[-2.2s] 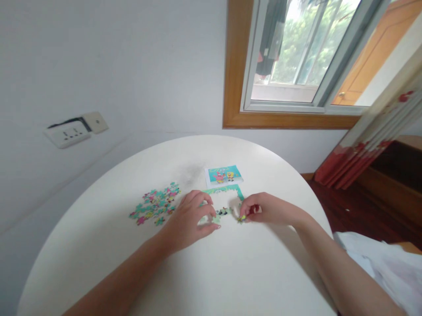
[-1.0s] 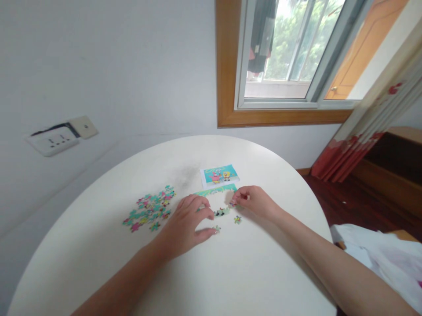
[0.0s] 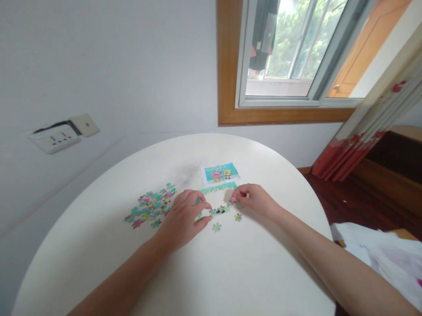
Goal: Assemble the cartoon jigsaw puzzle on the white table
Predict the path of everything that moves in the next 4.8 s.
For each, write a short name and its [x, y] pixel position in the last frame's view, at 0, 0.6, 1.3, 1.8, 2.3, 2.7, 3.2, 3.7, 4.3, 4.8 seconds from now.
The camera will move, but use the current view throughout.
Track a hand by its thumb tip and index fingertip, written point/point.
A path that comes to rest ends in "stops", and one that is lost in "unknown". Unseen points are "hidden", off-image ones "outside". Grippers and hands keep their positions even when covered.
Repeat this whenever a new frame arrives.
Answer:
left hand: [208, 216]/[210, 210] [208, 215]/[211, 209] [207, 213]/[210, 207] [211, 213]/[215, 206] [219, 217]/[219, 209] [209, 213]/[210, 207] [206, 216]/[208, 210] [207, 219]/[208, 211] [208, 218]/[207, 212] [209, 217]/[210, 210]
right hand: [238, 199]/[232, 203] [238, 198]/[232, 203] [238, 197]/[233, 202] [230, 203]/[227, 206] [224, 207]/[221, 211] [225, 202]/[220, 206] [218, 217]/[214, 208] [219, 215]/[215, 210] [245, 215]/[239, 215] [244, 224]/[241, 224]

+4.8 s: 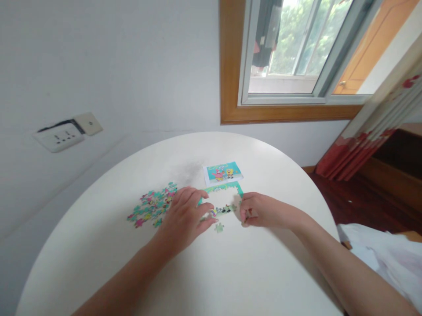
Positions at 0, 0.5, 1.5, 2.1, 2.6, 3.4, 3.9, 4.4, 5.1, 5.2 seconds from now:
yellow and green puzzle piece: [243, 220] [222, 211] [221, 210] [220, 210] [218, 208] [216, 206] [217, 204] [216, 206] [212, 205] [212, 206]
left hand: [212, 217]/[213, 210] [217, 217]/[218, 209] [217, 215]/[217, 208] [213, 212]/[215, 214] [211, 210]/[216, 211] [217, 210]/[221, 212] [216, 209]/[222, 209] [217, 209]/[221, 213] [209, 210]/[209, 214] [206, 210]/[206, 211]
right hand: [247, 224]/[244, 224] [227, 212]/[227, 213] [221, 211]/[220, 211] [220, 210]/[220, 211] [224, 207]/[218, 209] [222, 204]/[218, 205] [221, 202]/[220, 203] [220, 204]/[219, 205] [227, 194]/[221, 196] [230, 194]/[224, 195]

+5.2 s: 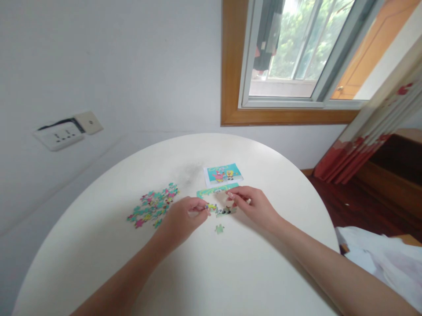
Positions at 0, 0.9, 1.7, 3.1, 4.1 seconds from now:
right hand: [231, 195]/[225, 196] [225, 215]/[221, 210] stops

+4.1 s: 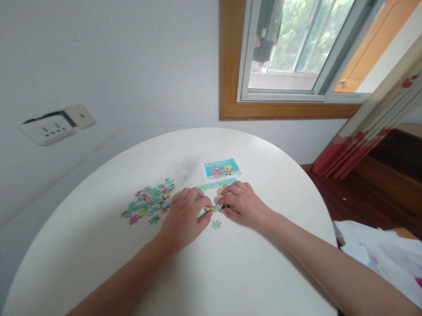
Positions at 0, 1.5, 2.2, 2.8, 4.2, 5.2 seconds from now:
pale green puzzle piece: [216, 224] [217, 223] [200, 213] [204, 213] [197, 213] [197, 214]
left hand: [208, 211]/[210, 209] [195, 210]/[200, 207] [197, 206]/[197, 208] [200, 208]/[198, 209] [193, 215]/[198, 209] [191, 216]/[196, 210]
right hand: [225, 211]/[218, 206] [220, 228]/[219, 222] [218, 216]/[211, 210] [216, 218]/[208, 213] [208, 226]/[201, 216] [215, 220]/[202, 219]

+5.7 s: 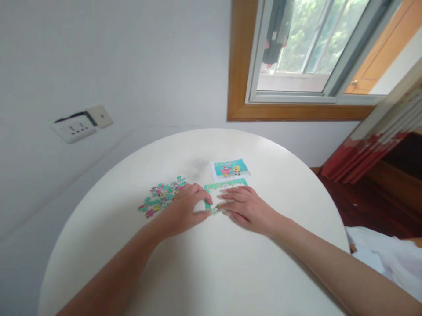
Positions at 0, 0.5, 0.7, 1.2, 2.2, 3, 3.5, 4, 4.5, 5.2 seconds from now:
left hand: [206, 211]/[210, 205] [209, 213]/[211, 207] [208, 212]/[211, 206] [209, 211]/[211, 206] [205, 207]/[208, 205] [205, 200]/[205, 201] [202, 202]/[205, 201] [202, 203]/[204, 201] [201, 203]/[204, 201] [200, 197]/[203, 196]
right hand: [229, 214]/[220, 209] [228, 217]/[220, 209] [228, 217]/[220, 209] [228, 217]/[220, 208] [224, 222]/[217, 212] [221, 223]/[217, 212] [220, 225]/[214, 211] [217, 227]/[213, 213] [215, 231]/[208, 214] [220, 215]/[214, 202]

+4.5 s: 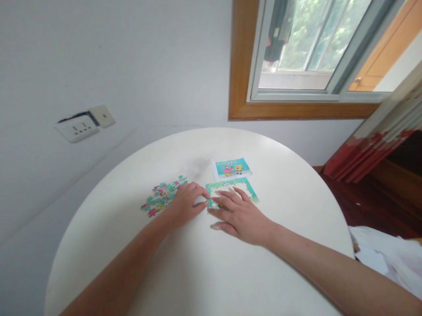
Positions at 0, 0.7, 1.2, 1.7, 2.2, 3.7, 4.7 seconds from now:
right hand: [216, 230]/[209, 214] [221, 214]/[216, 201] [212, 215]/[211, 209] [211, 213]/[212, 210] [212, 212]/[213, 212] [211, 218]/[213, 208] [220, 221]/[217, 207]

